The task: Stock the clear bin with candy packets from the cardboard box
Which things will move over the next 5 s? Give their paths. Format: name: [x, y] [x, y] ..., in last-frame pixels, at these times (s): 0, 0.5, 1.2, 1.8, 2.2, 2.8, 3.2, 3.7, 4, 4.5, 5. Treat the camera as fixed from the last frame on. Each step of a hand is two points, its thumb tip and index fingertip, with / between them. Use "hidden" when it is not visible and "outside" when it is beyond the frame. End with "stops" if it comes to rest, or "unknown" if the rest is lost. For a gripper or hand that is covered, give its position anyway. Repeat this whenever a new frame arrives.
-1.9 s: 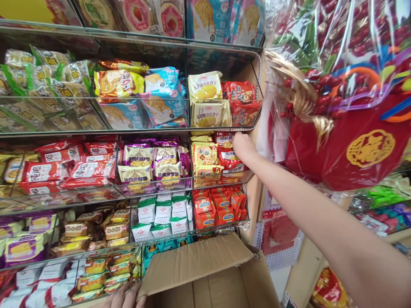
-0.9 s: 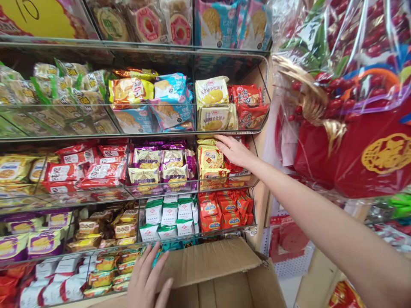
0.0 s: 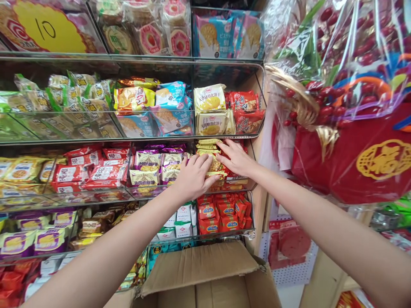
left hand: [219, 175]/[214, 159] [221, 167]/[214, 156] [214, 166]/[212, 160] [212, 165]/[212, 149] [215, 167]/[213, 151] [217, 178]/[213, 153] [218, 176]/[214, 151] [222, 174]/[213, 151] [223, 171]/[214, 148] [222, 175]/[213, 152] [220, 176]/[215, 156]
right hand: [217, 158]/[217, 143] [220, 165]/[215, 154] [214, 162]/[212, 146] [211, 170]/[213, 155] [212, 181]/[214, 157] [216, 181]/[215, 157] [222, 160]/[223, 162] [225, 161]/[226, 161] [222, 157]/[213, 148] [229, 161]/[225, 147] [222, 153]/[218, 147]

